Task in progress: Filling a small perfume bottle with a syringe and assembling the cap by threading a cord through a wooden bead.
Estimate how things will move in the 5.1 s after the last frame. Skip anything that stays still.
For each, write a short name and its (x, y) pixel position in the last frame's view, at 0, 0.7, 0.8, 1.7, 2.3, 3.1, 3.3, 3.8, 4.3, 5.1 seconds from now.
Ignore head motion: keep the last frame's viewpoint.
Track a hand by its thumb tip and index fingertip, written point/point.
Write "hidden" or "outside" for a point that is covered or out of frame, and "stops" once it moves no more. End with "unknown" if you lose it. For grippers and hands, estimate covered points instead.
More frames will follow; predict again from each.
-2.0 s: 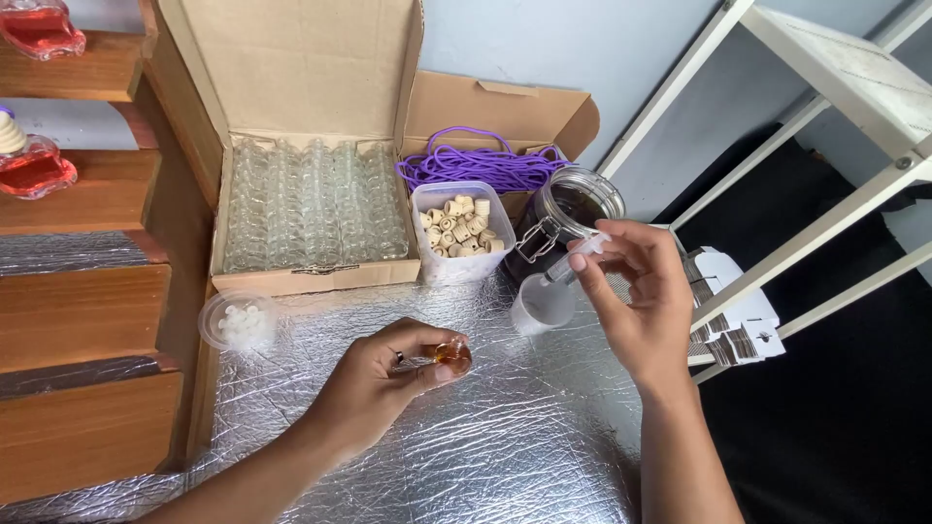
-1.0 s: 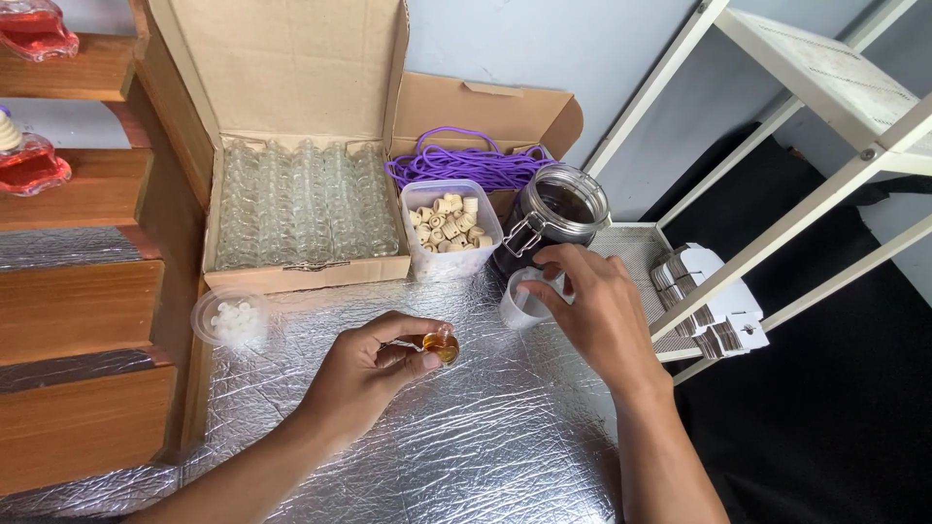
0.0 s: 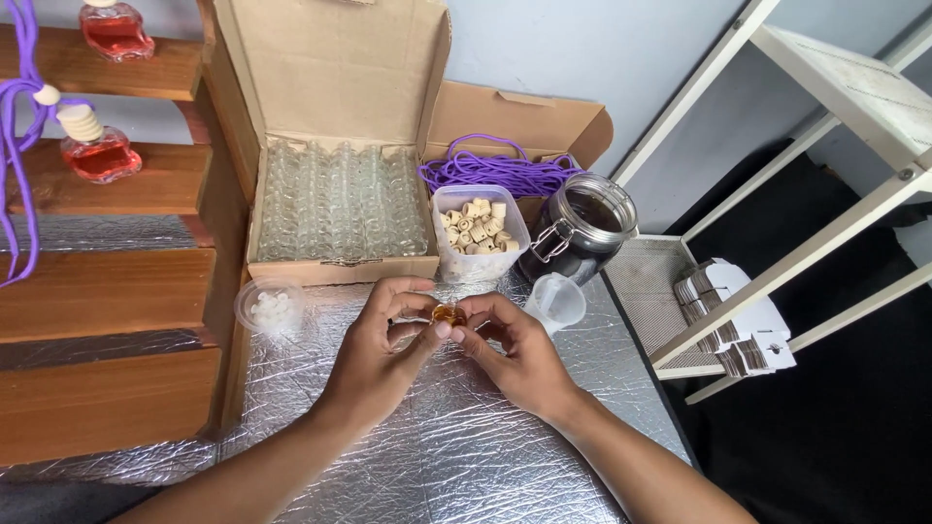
small glass perfume bottle with amber liquid: (447, 316) (426, 337) (424, 339) (425, 341) (440, 323) (434, 329) (435, 327) (433, 332) (434, 333) (430, 340)
small translucent plastic stopper: hidden hidden hidden hidden (413, 302) (415, 313) (415, 304) (425, 309) (426, 315) (425, 319)
left hand: (448, 329)/(431, 292) (257, 307)/(273, 315) (258, 316)/(276, 322) (279, 306)/(311, 311) (407, 306)/(421, 296) (415, 318)/(427, 311) (414, 303)/(425, 299) (424, 314)/(437, 305) (426, 321)/(431, 309) (426, 318)/(429, 310)
right hand: (454, 338)/(451, 314) (434, 355)/(431, 332) (437, 358)/(432, 333) (437, 361)/(431, 335) (446, 341)/(447, 320) (443, 347)/(438, 326) (442, 348)/(439, 326) (443, 350)/(436, 323) (442, 351)/(434, 324) (439, 358)/(433, 332)

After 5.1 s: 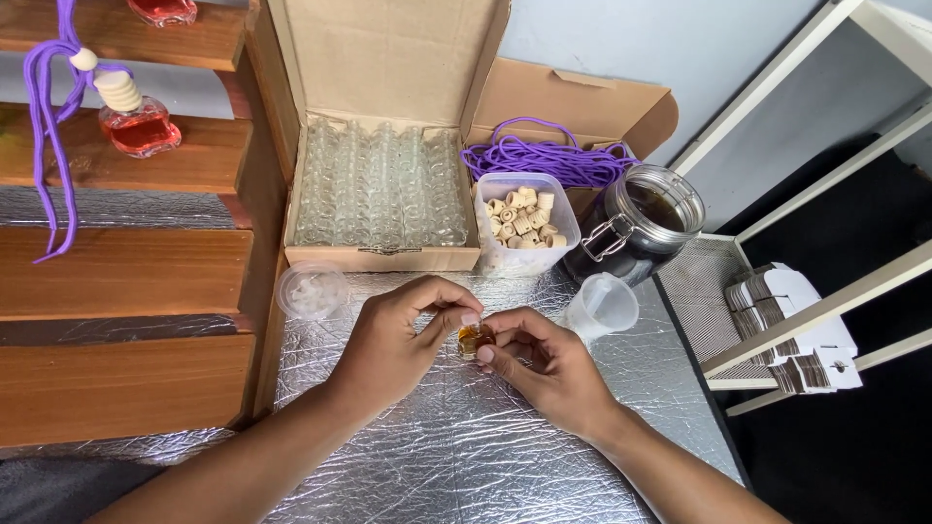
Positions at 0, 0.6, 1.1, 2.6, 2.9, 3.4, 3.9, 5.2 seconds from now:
small glass perfume bottle with amber liquid: (475, 341) (480, 340) (480, 344) (466, 340) (469, 341) (481, 332) (494, 330) (462, 351)
dark gray and yellow cloth: (66, 488) (66, 488) (66, 488) (66, 488) (66, 488) (66, 488) (66, 488) outside
left hand: (473, 317)/(476, 309) (482, 335)/(489, 314) (472, 335)/(483, 314) (477, 317)/(483, 332) (476, 322)/(481, 335) (492, 307)/(494, 314) (494, 324)/(486, 320) outside
right hand: (484, 361)/(478, 332) (490, 358)/(482, 331) (490, 359)/(478, 336) (475, 354)/(469, 331) (483, 357)/(473, 337) (492, 336)/(484, 314) (485, 357)/(496, 292) (460, 382)/(465, 321)

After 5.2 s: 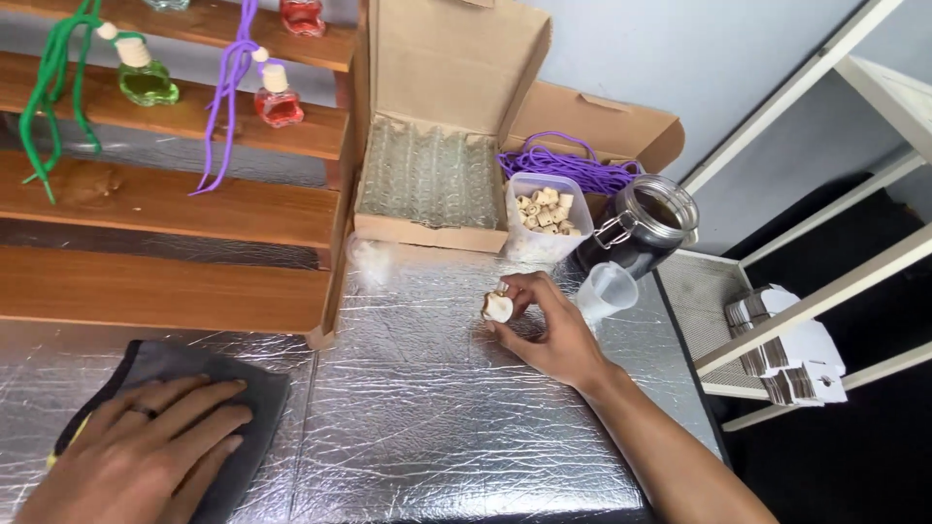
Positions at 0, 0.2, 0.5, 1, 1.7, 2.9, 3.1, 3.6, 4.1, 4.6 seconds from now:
small glass perfume bottle with amber liquid: (498, 306) (502, 305) (512, 297) (517, 296) (526, 302) (494, 341) (499, 314) (495, 314) (500, 314) (504, 314)
dark gray and yellow cloth: (197, 415) (225, 433) (377, 404) (453, 316) (486, 331) (491, 343) (491, 342) (488, 338) (496, 338) (499, 342)
left hand: (230, 448)/(247, 415) (284, 488)/(307, 435) (424, 453)/(441, 388) (493, 372)/(504, 312) (469, 347)/(457, 315) (472, 336)/(484, 327) (476, 332)/(481, 330) (474, 334)/(483, 329) (475, 333)/(474, 324) (474, 326)/(471, 327)
right hand: (494, 331)/(503, 281) (496, 331)/(508, 282) (504, 321)/(521, 275) (508, 321)/(526, 273) (512, 322)/(539, 284) (503, 362)/(489, 319) (522, 323)/(510, 297) (510, 334)/(504, 307) (511, 331)/(508, 298) (509, 347)/(508, 303)

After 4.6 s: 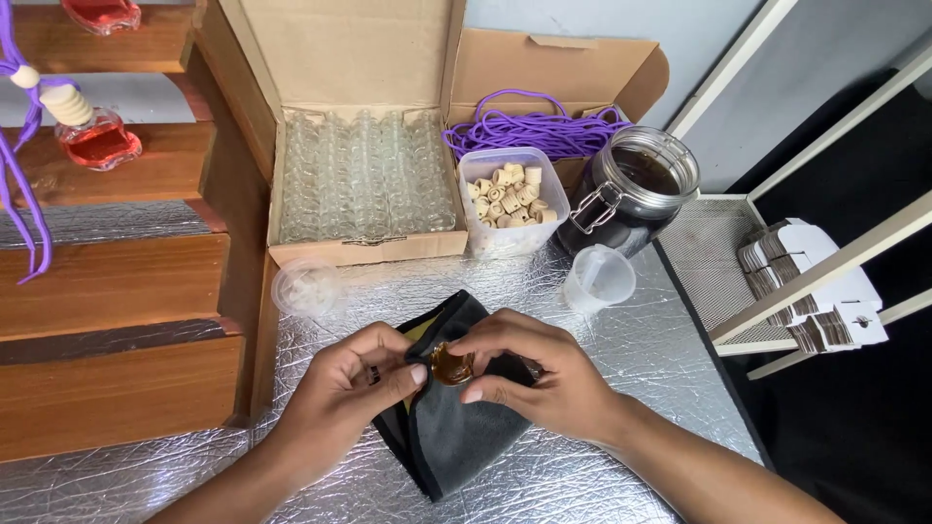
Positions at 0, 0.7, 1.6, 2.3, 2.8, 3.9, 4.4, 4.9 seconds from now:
right hand: (465, 404)/(453, 351) (469, 367)/(449, 338) (470, 380)/(449, 357) (472, 370)/(444, 355) (464, 382)/(445, 334) (461, 398)/(449, 346) (463, 400)/(457, 366) (448, 415)/(465, 359)

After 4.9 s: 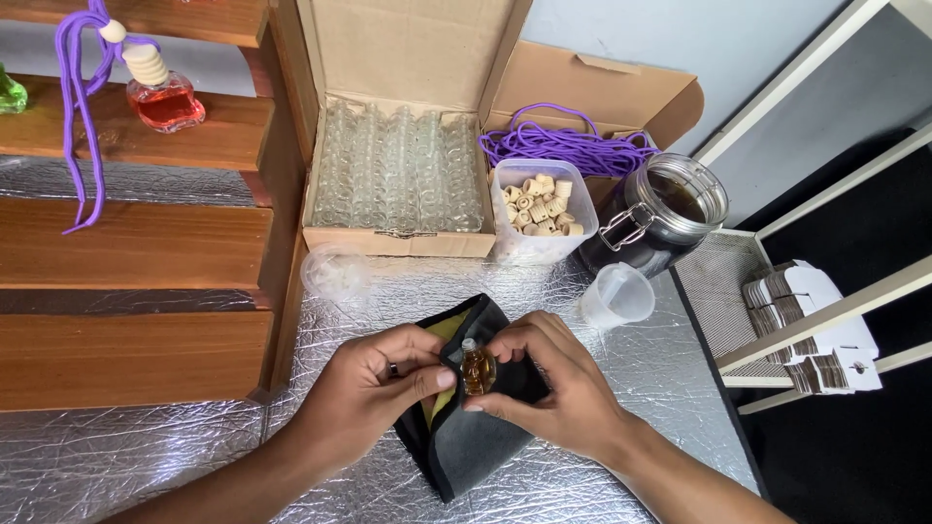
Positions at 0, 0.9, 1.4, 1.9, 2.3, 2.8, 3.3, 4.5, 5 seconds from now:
small glass perfume bottle with amber liquid: (478, 371) (470, 375) (477, 391) stops
small translucent plastic stopper: (469, 345) (468, 345) (468, 365) hidden hidden hidden hidden (468, 356) hidden
left hand: (454, 384)/(460, 365) (452, 371)/(464, 361) (466, 414)/(470, 394) (467, 410)/(469, 381) (463, 391)/(431, 410) (470, 403)/(468, 392) (469, 409)/(470, 380) (451, 377)/(476, 360) (466, 389)/(450, 401)
right hand: (470, 412)/(491, 359) (460, 410)/(479, 340) (468, 428)/(474, 361) (464, 429)/(473, 362) (462, 428)/(473, 362) (464, 438)/(469, 371) (463, 420)/(476, 359) (460, 420)/(475, 351) (462, 429)/(473, 362)

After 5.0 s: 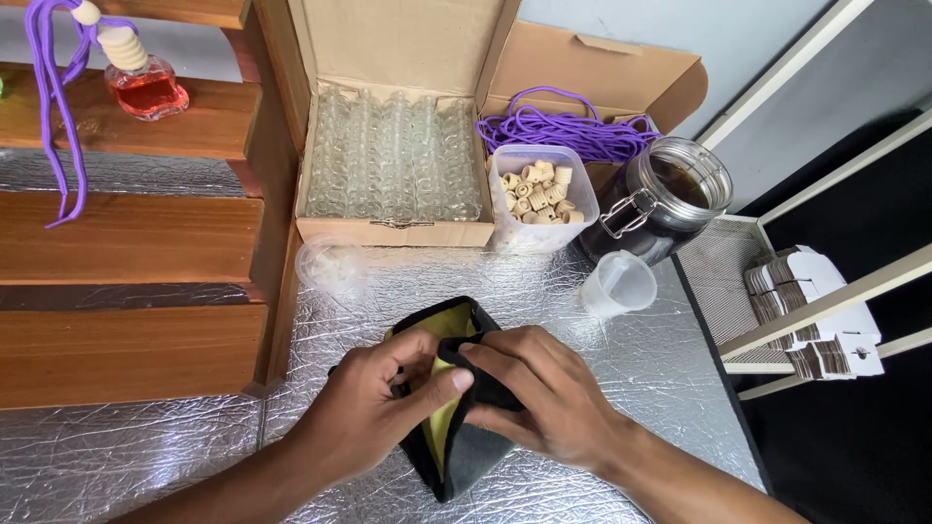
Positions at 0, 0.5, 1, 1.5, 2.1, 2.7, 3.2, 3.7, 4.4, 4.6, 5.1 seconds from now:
small glass perfume bottle with amber liquid: (471, 377) (472, 378) (471, 376) (470, 374) (473, 377) (476, 380) (475, 381) (468, 370) (471, 387) (472, 392) (474, 404)
small translucent plastic stopper: hidden hidden hidden hidden hidden hidden hidden (470, 340) (469, 355) (469, 359) (469, 370)
left hand: (463, 381)/(448, 393) (463, 398)/(474, 359) (463, 387)/(471, 374) (458, 387)/(452, 365) (467, 402)/(458, 384) (463, 402)/(472, 366) (463, 397)/(474, 371) (449, 368)/(459, 364) (470, 431)/(472, 382) (471, 437)/(475, 386) (462, 417)/(476, 367)
right hand: (460, 421)/(471, 354) (462, 412)/(474, 349) (456, 425)/(468, 356) (463, 408)/(481, 349) (464, 418)/(476, 355) (461, 410)/(480, 352) (461, 419)/(481, 351) (466, 402)/(474, 336) (468, 422)/(465, 360) (472, 429)/(468, 363) (471, 436)/(478, 362)

